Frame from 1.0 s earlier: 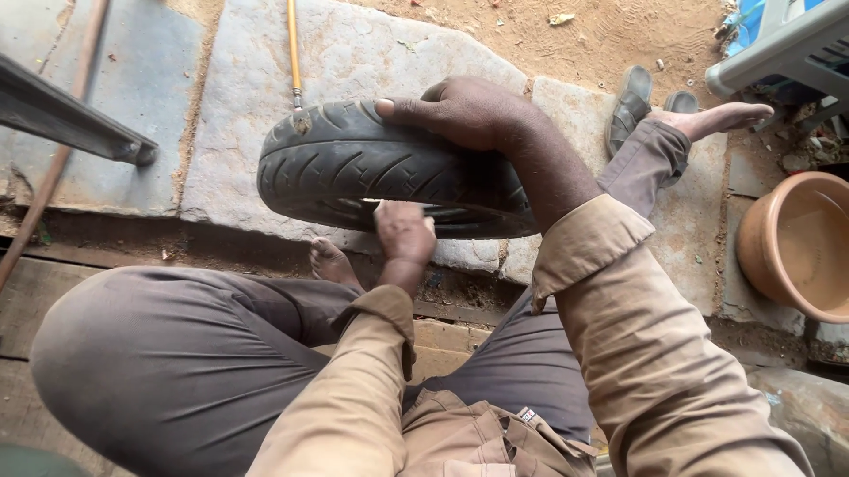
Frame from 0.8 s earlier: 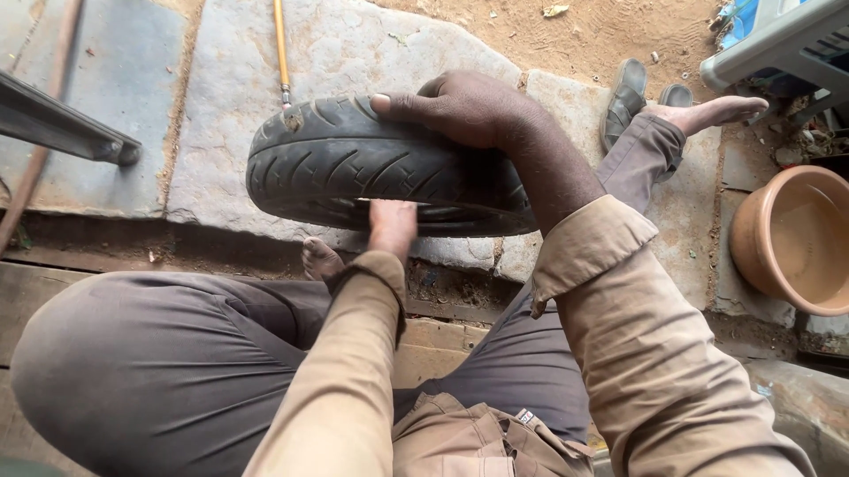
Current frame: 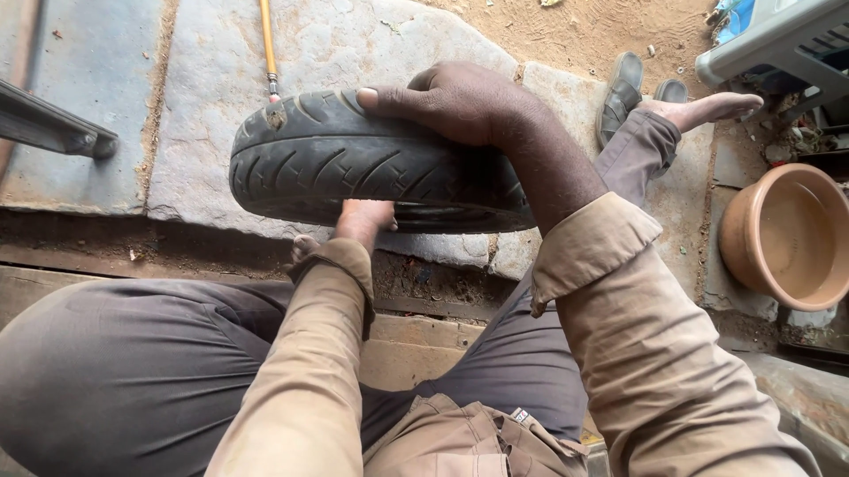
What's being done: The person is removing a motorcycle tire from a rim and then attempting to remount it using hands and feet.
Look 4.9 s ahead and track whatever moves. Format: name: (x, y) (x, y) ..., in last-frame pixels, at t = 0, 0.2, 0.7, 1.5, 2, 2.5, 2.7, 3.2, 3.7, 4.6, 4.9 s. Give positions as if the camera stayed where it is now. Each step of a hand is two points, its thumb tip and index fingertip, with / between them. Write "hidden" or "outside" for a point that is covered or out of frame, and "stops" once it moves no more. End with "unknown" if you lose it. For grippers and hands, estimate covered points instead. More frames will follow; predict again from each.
black motorcycle tire on rim: (379, 162) (381, 162) (381, 162) (380, 165) (369, 164) (369, 162) (368, 163) (387, 161) (430, 156) (497, 159) (484, 159)
left hand: (391, 223)/(389, 205) (384, 205)/(381, 189) (385, 207)/(374, 188) (381, 213)/(364, 197) (374, 215)/(355, 212) (376, 214)/(369, 211) (386, 224)/(373, 216) (389, 226)/(376, 204) (393, 212)/(391, 205) (389, 232)/(386, 217) (402, 229)/(398, 211)
right hand: (368, 101)/(411, 125) (371, 106)/(412, 126) (375, 103)/(415, 127) (375, 114)/(420, 136) (344, 111)/(406, 125) (340, 111)/(403, 125) (339, 111)/(401, 125) (381, 99)/(416, 112) (498, 67)/(501, 89) (646, 90)/(626, 101) (634, 87)/(623, 98)

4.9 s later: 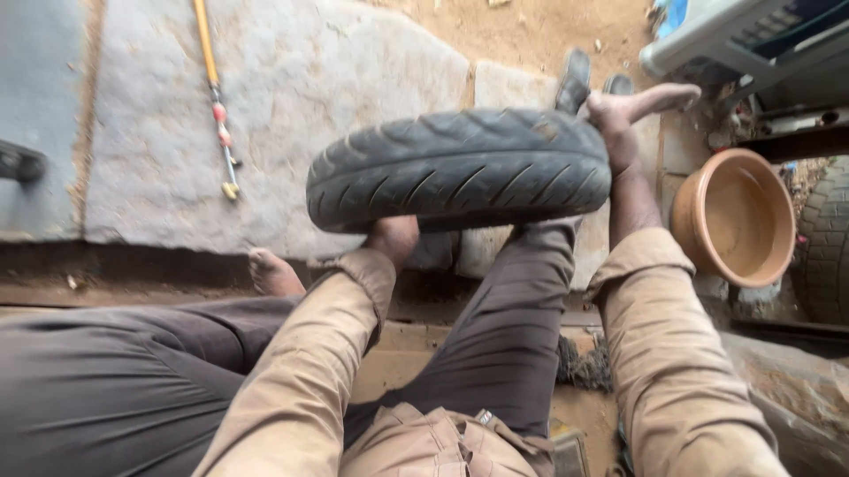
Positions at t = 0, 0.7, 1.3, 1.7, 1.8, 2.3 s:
black motorcycle tire on rim: (459, 170) (379, 188) (343, 166) (356, 168) stops
left hand: (381, 242)/(375, 223) (365, 214)/(363, 190) (374, 224)/(372, 196) (373, 225)/(370, 199) (372, 225)/(368, 198) (374, 206)/(373, 188)
right hand: (597, 99)/(588, 109) (487, 98)/(480, 120) (474, 205)/(530, 90) (488, 226)/(539, 144) stops

